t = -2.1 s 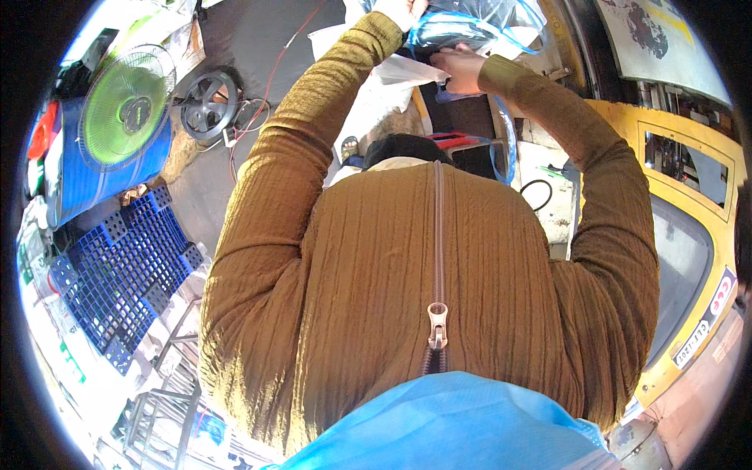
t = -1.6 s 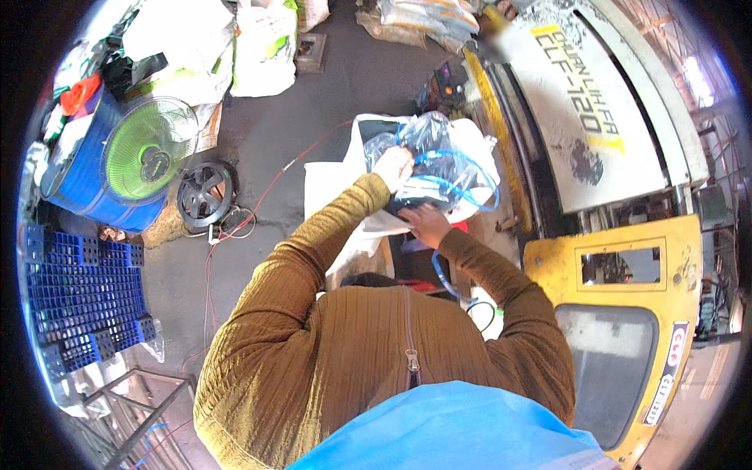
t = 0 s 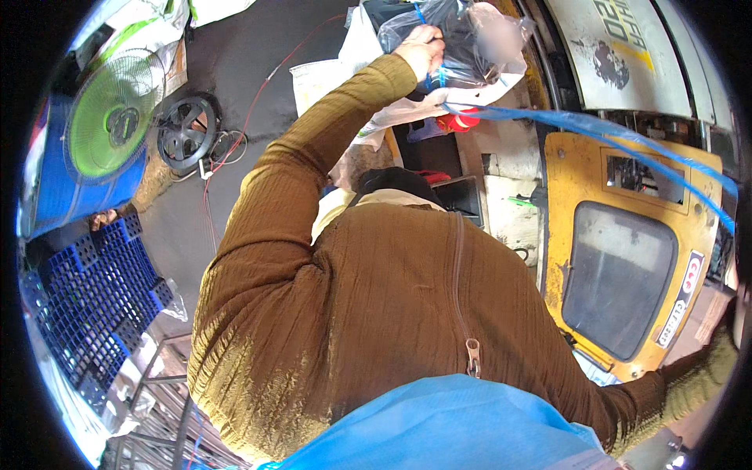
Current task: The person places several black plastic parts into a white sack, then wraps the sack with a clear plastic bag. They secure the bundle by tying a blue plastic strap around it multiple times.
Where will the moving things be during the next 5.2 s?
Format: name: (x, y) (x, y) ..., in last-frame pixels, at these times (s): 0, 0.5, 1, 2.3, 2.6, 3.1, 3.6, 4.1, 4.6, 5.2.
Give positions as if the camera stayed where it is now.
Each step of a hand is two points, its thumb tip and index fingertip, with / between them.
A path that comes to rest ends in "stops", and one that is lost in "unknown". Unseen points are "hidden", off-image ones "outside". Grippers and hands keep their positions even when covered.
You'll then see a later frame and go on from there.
blue plastic strap: (564, 122) (573, 96) (552, 29) (500, 50) (482, 39) (458, 48) (470, 40) (478, 41) (471, 42) (485, 35)
white sack of bagged black parts: (437, 59) (431, 55) (431, 55) (431, 55) (431, 55) (443, 59) (435, 53) (434, 54) (437, 50) (444, 40)
left hand: (438, 56)/(442, 48) (495, 113)/(502, 100) (455, 86)/(455, 102) (490, 55)/(486, 67) (493, 66)/(488, 64) (397, 87)/(387, 96) (378, 46)/(356, 48) (362, 27)/(349, 37) (368, 41)/(358, 40) (460, 75)/(465, 68)

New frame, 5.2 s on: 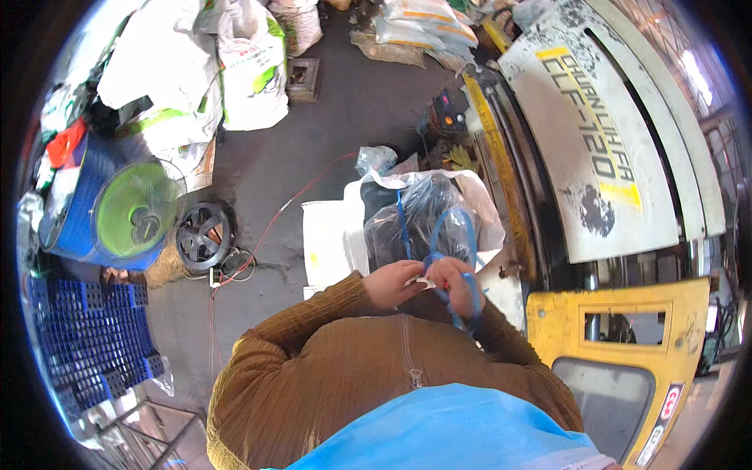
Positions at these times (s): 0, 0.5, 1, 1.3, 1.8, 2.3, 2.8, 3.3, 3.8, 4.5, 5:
blue plastic strap: (447, 244) (482, 299) (472, 271) (459, 267) (478, 260) (455, 236) (449, 247) (459, 251) stops
white sack of bagged black parts: (423, 226) (427, 241) (431, 264) (428, 266) (439, 257) (408, 240) (422, 240) (436, 237) stops
small dark marker: hidden hidden hidden (493, 346) (473, 339) (486, 214) (493, 225) (476, 221) stops
left hand: (422, 282)/(429, 272) (415, 264)/(415, 272) (424, 257)/(416, 268) (423, 259)/(422, 266) (483, 224)/(478, 234) (490, 210)/(467, 219) (470, 216)/(464, 222) stops
right hand: (443, 262)/(441, 283) (519, 327)/(504, 318) (440, 395)/(437, 392) (487, 340)/(487, 340) (489, 320)/(484, 319) (482, 218)/(483, 214) (489, 223)/(483, 225) (482, 225)/(478, 219) (481, 218)/(477, 215) stops

